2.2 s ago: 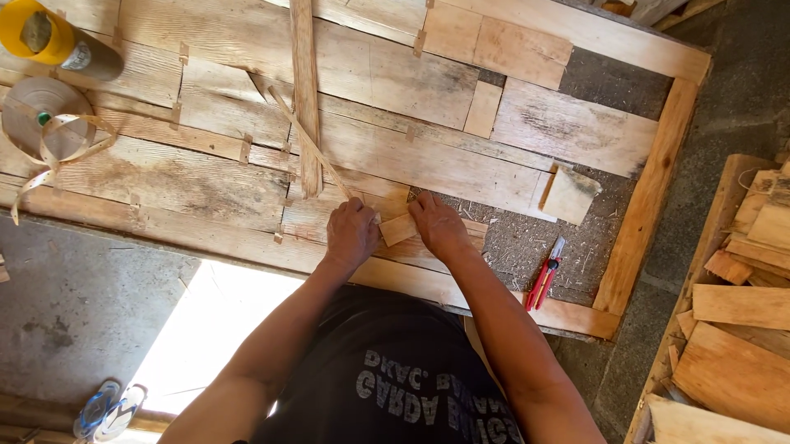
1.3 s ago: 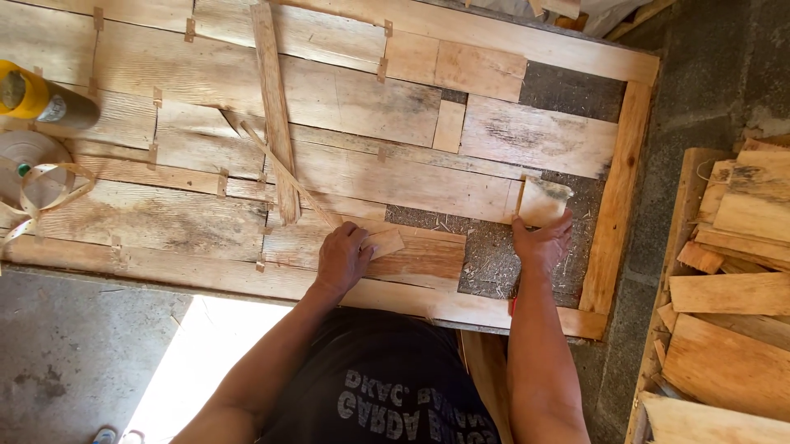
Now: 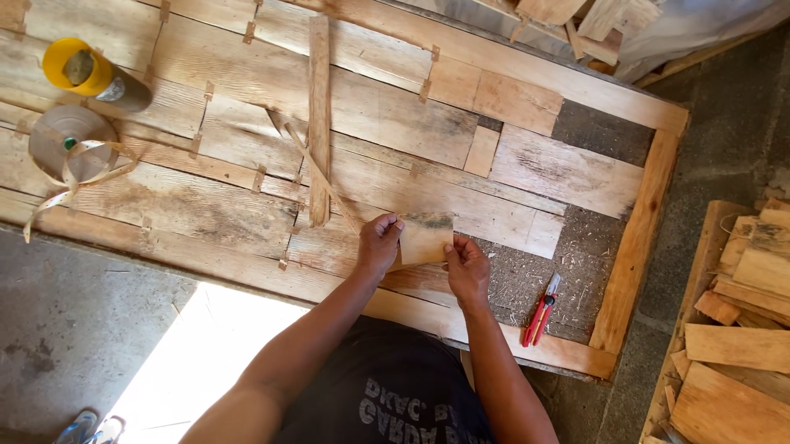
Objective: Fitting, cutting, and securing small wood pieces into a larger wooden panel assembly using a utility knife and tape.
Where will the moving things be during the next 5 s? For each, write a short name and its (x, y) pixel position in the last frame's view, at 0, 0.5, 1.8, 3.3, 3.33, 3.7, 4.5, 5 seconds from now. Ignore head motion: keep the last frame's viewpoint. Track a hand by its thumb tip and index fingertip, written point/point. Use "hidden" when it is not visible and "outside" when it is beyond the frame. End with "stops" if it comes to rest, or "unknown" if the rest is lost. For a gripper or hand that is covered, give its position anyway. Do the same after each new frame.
stained square veneer piece: (426, 239) (432, 227) (465, 252) (452, 254) (452, 253) (454, 251) (433, 242) (427, 251)
red utility knife: (541, 312) (541, 312) (541, 312) (541, 312) (541, 312) (541, 312) (542, 298) (454, 280)
left hand: (402, 222)/(403, 221) (410, 227)/(408, 219) (436, 251)/(437, 246) (422, 251)/(424, 246) (422, 251)/(424, 246) (424, 250)/(425, 246) (402, 242)/(401, 239) (396, 253)/(394, 249)
right hand: (448, 246)/(446, 240) (451, 241)/(450, 236) (479, 266)/(477, 261) (656, 335)/(668, 341) (658, 337)/(669, 342) (650, 331)/(655, 335) (525, 307)/(544, 306) (443, 278)/(447, 271)

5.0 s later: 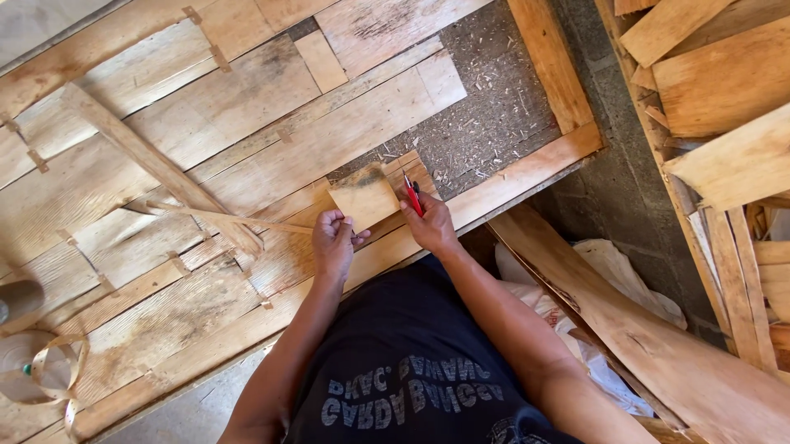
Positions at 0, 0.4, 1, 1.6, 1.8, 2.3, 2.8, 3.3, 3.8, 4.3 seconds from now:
stained square veneer piece: (364, 197) (344, 197) (353, 82) (336, 53) (335, 54) (334, 55) (333, 57) (333, 56) (330, 48) (331, 45)
red utility knife: (412, 196) (388, 180) (404, 67) (384, 41) (384, 43) (382, 44) (387, 42) (389, 42) (348, 53) (345, 53)
left hand: (349, 217)/(346, 215) (334, 223)/(329, 215) (319, 167)/(313, 156) (336, 99)/(319, 66) (337, 92)/(320, 62) (330, 87)/(320, 62) (332, 86)/(318, 65) (330, 86)/(319, 62) (328, 79)/(322, 45) (333, 75)/(324, 46)
right hand: (403, 202)/(403, 191) (375, 197)/(373, 186) (383, 88)/(384, 82) (366, 60)/(368, 55) (365, 60)/(367, 55) (363, 58)/(367, 56) (364, 53)/(367, 54) (367, 49)/(371, 54) (354, 67)/(347, 36) (352, 74)/(342, 34)

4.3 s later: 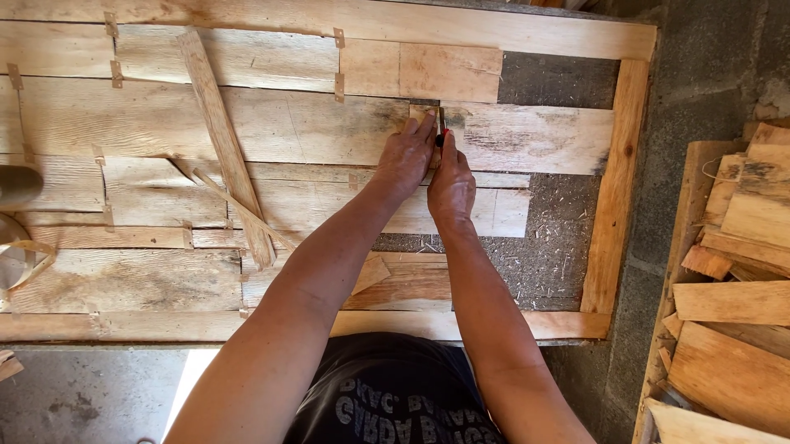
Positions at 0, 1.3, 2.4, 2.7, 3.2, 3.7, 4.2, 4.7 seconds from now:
stained square veneer piece: (437, 130) (436, 127) (437, 127) (435, 125) (434, 121) (435, 125) (432, 129) (409, 167)
red utility knife: (442, 136) (440, 135) (447, 140) (441, 133) (439, 126) (438, 141) (447, 152) (410, 208)
left hand: (424, 154)/(431, 126) (420, 150)/(428, 121) (420, 151)/(429, 120) (419, 152)/(428, 119) (418, 150)/(427, 121) (418, 153)/(429, 120) (419, 146)/(421, 109) (383, 174)/(378, 167)
right hand: (440, 164)/(454, 130) (445, 164)/(446, 130) (450, 163)/(457, 132) (443, 155)/(451, 124) (439, 159)/(447, 119) (443, 161)/(446, 129) (448, 173)/(454, 143) (409, 227)/(416, 197)

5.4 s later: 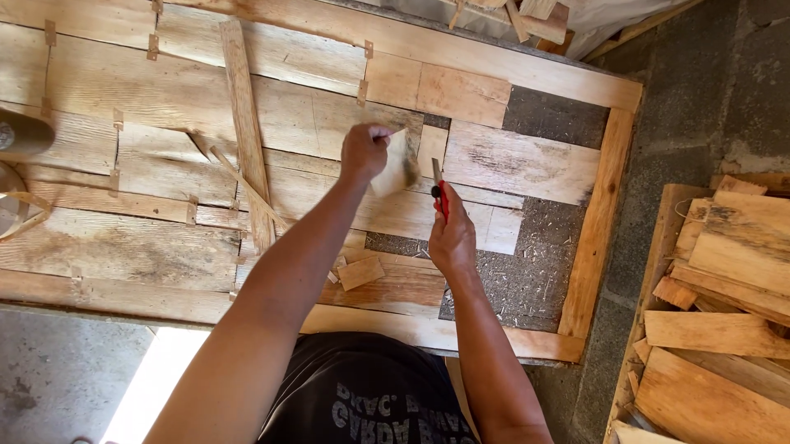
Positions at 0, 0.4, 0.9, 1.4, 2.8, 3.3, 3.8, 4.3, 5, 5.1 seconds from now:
stained square veneer piece: (394, 165) (392, 153) (384, 149) (384, 149) (390, 147) (395, 158) (408, 188) (357, 219) (330, 192) (330, 192)
red utility knife: (441, 196) (410, 168) (404, 155) (402, 155) (425, 203) (429, 231) (440, 244) stops
tiny veneer patch strip: hidden hidden hidden hidden hidden hidden hidden (438, 182) (419, 179) (421, 179)
left hand: (388, 137)/(393, 132) (385, 148)/(383, 132) (390, 177)/(386, 145) (388, 175)/(386, 145) (392, 176)/(384, 145) (392, 162)/(396, 135) (404, 175)/(415, 149) (375, 194)/(379, 191) (411, 180)/(407, 175) (414, 175)/(411, 174)
right hand: (442, 212)/(448, 181) (415, 189)/(416, 155) (408, 184)/(409, 145) (409, 186)/(408, 143) (424, 221)/(429, 207) (437, 233)/(443, 227) (420, 181)/(419, 178) (431, 185)/(432, 182) (425, 180)/(424, 179) (427, 179)/(426, 176)

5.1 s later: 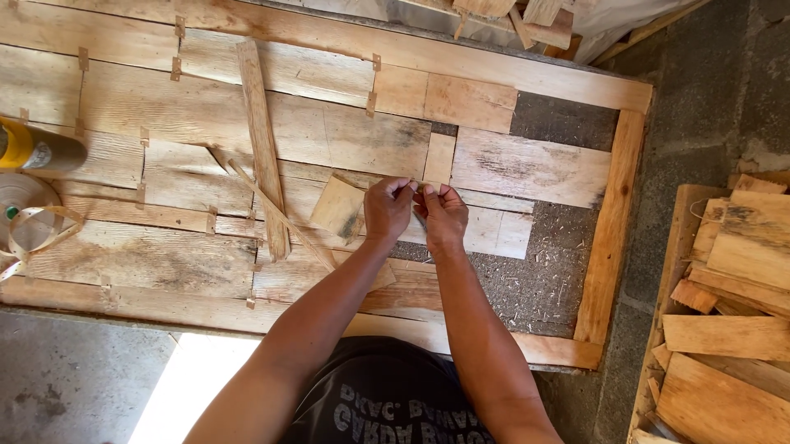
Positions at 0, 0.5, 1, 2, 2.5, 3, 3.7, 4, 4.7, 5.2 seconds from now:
red utility knife: (445, 251) (445, 251) (445, 251) (445, 251) (445, 251) (445, 251) (445, 251) (454, 247) (441, 230) (450, 244)
roll of brown tape: (20, 212) (20, 212) (20, 212) (20, 212) (20, 212) (20, 212) (20, 212) (20, 212) (20, 212) (23, 180)
tiny veneer patch strip: (421, 186) (462, 149) (451, 128) (448, 125) (448, 125) (447, 126) (440, 112) stops
left hand: (414, 183)/(411, 182) (421, 152)/(425, 127) (425, 150)/(431, 122) (423, 150)/(434, 124) (424, 149)/(434, 123) (424, 151)/(434, 126) (417, 153)/(428, 110) (390, 190)/(378, 160) (117, 273)/(111, 270) (85, 198)/(18, 178)
right hand: (428, 186)/(427, 184) (463, 156)/(470, 145) (457, 134)/(463, 125) (467, 141)/(469, 126) (464, 156)/(460, 132) (464, 164)/(461, 131) (475, 245)/(479, 230) (457, 269)/(471, 251) (428, 261)/(440, 250) (426, 270)/(441, 261)

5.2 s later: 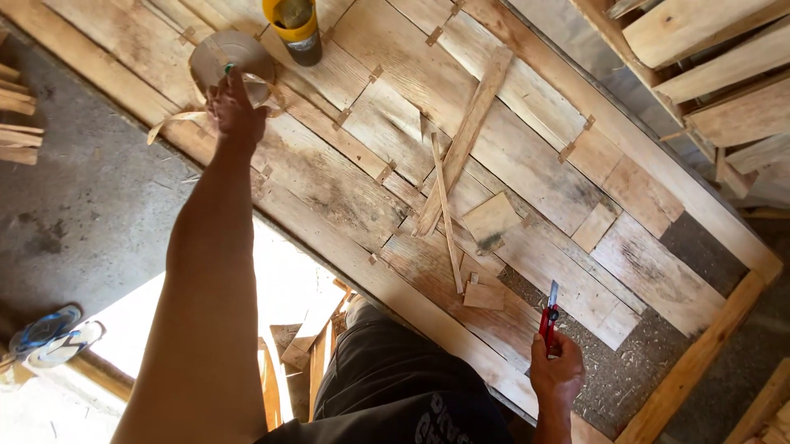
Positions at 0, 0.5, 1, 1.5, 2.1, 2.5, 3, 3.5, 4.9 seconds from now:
red utility knife: (549, 321) (548, 323) (545, 318) (542, 318) (542, 322) (554, 336) (563, 344) (572, 350) (584, 345)
roll of brown tape: (231, 69) (235, 71) (334, 121) (407, 125) (412, 131) stops
yellow-topped container with sponge: (295, 25) (295, 25) (295, 25) (295, 25) (295, 25) (288, 33) (366, 40) (568, 148) (595, 184)
left hand: (267, 112)/(233, 66) (264, 115)/(240, 61) (350, 155)/(340, 108) (407, 168)/(419, 131) (328, 56)/outside (297, 48)/outside (371, 65)/outside (568, 168)/(579, 92) (511, 186)/(504, 161)
right hand: (539, 336)/(552, 335) (538, 338)/(552, 338) (535, 335)/(547, 335) (534, 338)/(546, 337) (533, 340)/(543, 341) (545, 353)/(556, 354) (554, 360)/(564, 362) (567, 369)/(577, 371) (577, 365)/(586, 366)

